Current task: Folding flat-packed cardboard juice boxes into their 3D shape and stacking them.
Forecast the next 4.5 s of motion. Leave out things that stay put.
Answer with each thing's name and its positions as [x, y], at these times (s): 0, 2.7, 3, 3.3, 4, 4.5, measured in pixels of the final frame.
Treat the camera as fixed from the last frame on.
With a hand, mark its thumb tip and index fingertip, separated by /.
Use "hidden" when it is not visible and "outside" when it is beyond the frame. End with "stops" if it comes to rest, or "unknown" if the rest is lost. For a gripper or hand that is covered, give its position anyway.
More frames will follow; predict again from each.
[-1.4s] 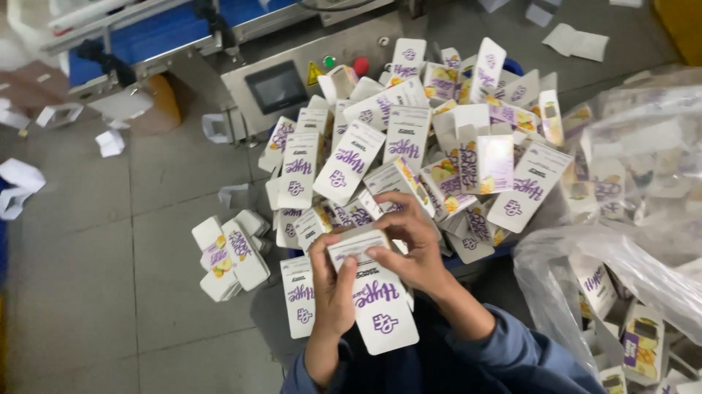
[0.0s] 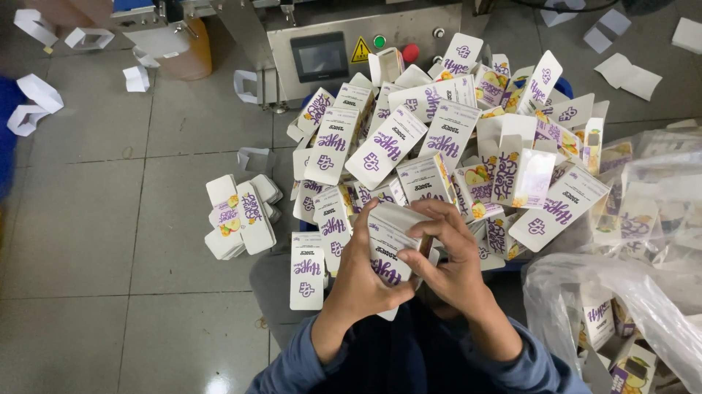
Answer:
white and purple Hype juice box: [395, 252] [536, 199] stops
white and purple Hype juice box: [239, 213] [236, 204] [213, 196] [214, 197] [383, 232] [362, 249]
left hand: [415, 284]/[375, 201] [258, 205]/[200, 201] [233, 207]/[172, 200] [225, 220]/[216, 210] [371, 268]/[336, 202] [351, 244]/[319, 190]
right hand: [397, 252]/[409, 233] [588, 199]/[585, 209] [578, 201]/[573, 205] [547, 197]/[551, 202] [396, 236]/[412, 190] [433, 215]/[437, 205]

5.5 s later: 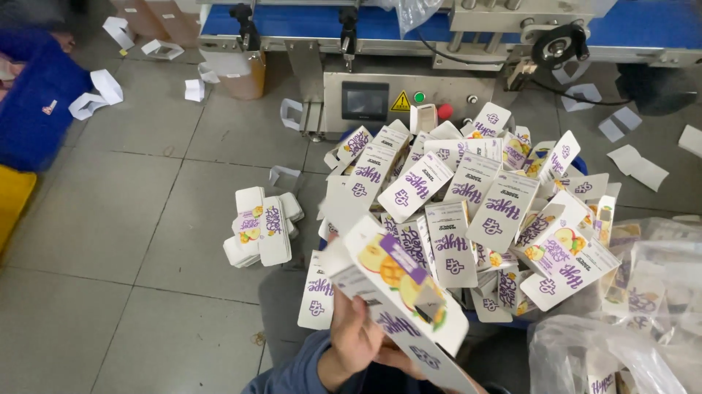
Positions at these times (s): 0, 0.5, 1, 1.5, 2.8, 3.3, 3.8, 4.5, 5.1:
white and purple Hype juice box: [395, 295] [397, 309] [414, 307] [415, 305] [402, 262] [405, 264] [401, 265] [396, 264] [396, 269]
left hand: [362, 299]/[353, 249] [418, 333]/[356, 348] [398, 320]/[395, 261] [403, 315]/[406, 284] [412, 290]/[378, 227] [406, 294]/[384, 228] [407, 294]/[382, 226] [404, 299]/[375, 226] [412, 300]/[374, 223]
right hand: [379, 359]/[369, 338] [423, 350]/[429, 314] [462, 314]/[459, 260] [439, 295]/[434, 284] [413, 279]/[419, 249] [412, 244]/[409, 231] [412, 243]/[399, 230] [409, 249]/[393, 234] [407, 258]/[413, 236]

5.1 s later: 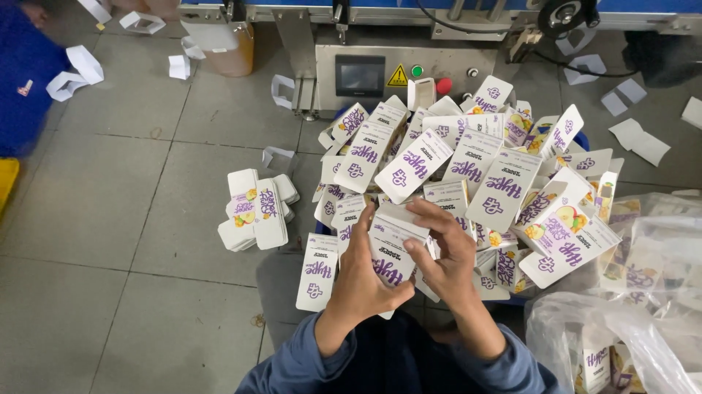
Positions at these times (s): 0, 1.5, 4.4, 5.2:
white and purple Hype juice box: [395, 250] [542, 123] [531, 124] [531, 124]
white and purple Hype juice box: [257, 207] [257, 207] [244, 167] [400, 258]
left hand: [411, 281]/[372, 202] [318, 293]/[302, 256] [255, 189]/[249, 187] [409, 262]/[383, 207]
right hand: [406, 239]/[413, 216] [559, 143]/[583, 138] unknown

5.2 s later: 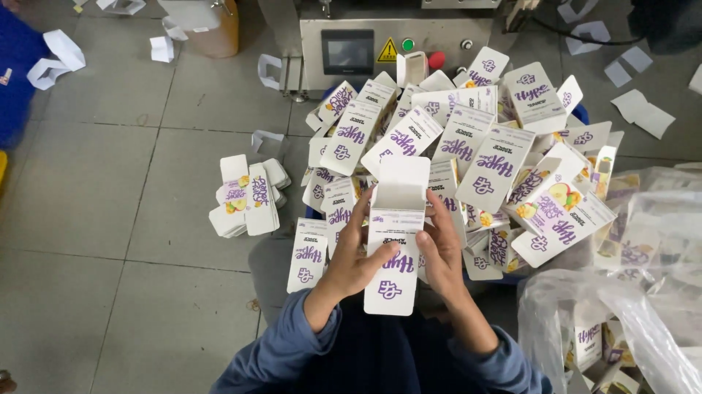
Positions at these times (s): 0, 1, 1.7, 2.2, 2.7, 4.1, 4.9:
left hand: [401, 245]/[375, 190] [386, 239]/[366, 200] [411, 263]/[370, 199] [407, 268]/[375, 195] [409, 271]/[369, 190] [417, 264]/[355, 184] [412, 262]/[347, 178]
right hand: [422, 233]/[427, 193] [407, 245]/[447, 191] [405, 239]/[410, 229] [410, 232]/[406, 218] [408, 225]/[396, 211] [389, 233]/[386, 205] [402, 239]/[409, 225]

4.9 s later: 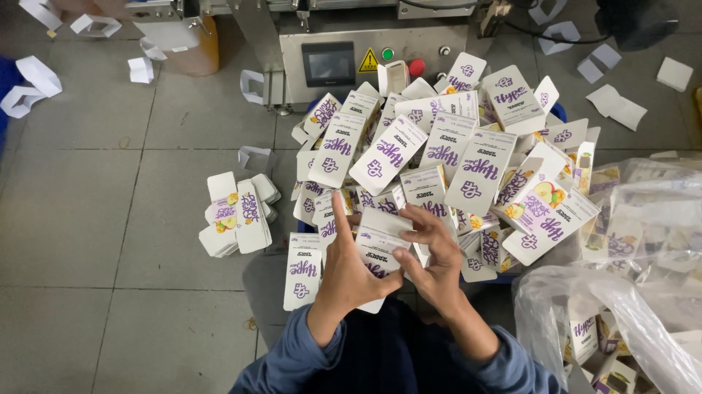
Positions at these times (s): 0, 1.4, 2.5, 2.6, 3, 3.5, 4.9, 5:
white and purple Hype juice box: [384, 252] [578, 95] [505, 91] stops
white and purple Hype juice box: [238, 212] [238, 212] [223, 209] [222, 209] [220, 195] [336, 215] [395, 292] [396, 288]
left hand: [404, 272]/[333, 192] [303, 283]/[282, 249] [257, 219]/[199, 217] [258, 219]/[198, 213] [239, 205]/[188, 206] [328, 245]/[330, 224] [390, 291]/[386, 265] [389, 288]/[385, 256]
right hand: [392, 249]/[398, 235] [519, 126]/[506, 114] [549, 214]/[556, 212] [543, 220]/[550, 219] [537, 233]/[541, 231] [422, 261]/[430, 232] [405, 273]/[419, 283] [408, 270]/[421, 280]

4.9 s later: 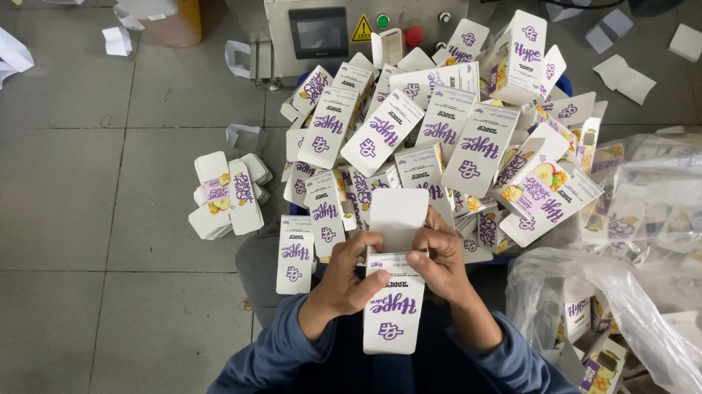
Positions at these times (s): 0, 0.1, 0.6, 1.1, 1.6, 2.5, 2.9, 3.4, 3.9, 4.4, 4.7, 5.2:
white and purple Hype juice box: [395, 279] [396, 275] [391, 266] [390, 231] [380, 236] [376, 233] [376, 234] [380, 233] [360, 260] [285, 265] [294, 259] [213, 221]
white and purple Hype juice box: [294, 254] [294, 254] [294, 254] [294, 254] [294, 254] [294, 254] [294, 254] [294, 254] [294, 254] [299, 239] [300, 248] [220, 218]
left hand: [389, 274]/[385, 247] [389, 272]/[384, 238] [384, 267]/[370, 241] [403, 266]/[369, 214] [390, 264]/[350, 201] [388, 254]/[346, 183] [391, 254]/[347, 185] [398, 256]/[354, 186] [371, 252]/[344, 196] [278, 238]/[280, 236] [293, 241]/[271, 229] [201, 208]/[212, 213]
right hand: [406, 256]/[419, 266] [409, 253]/[421, 263] [406, 250]/[420, 257] [385, 257]/[455, 193] [390, 249]/[397, 228] [373, 241]/[372, 206] [373, 238]/[370, 207] [375, 237]/[376, 208] [408, 231]/[418, 188] [410, 233]/[410, 208] [399, 239]/[399, 219] [408, 244]/[407, 226]

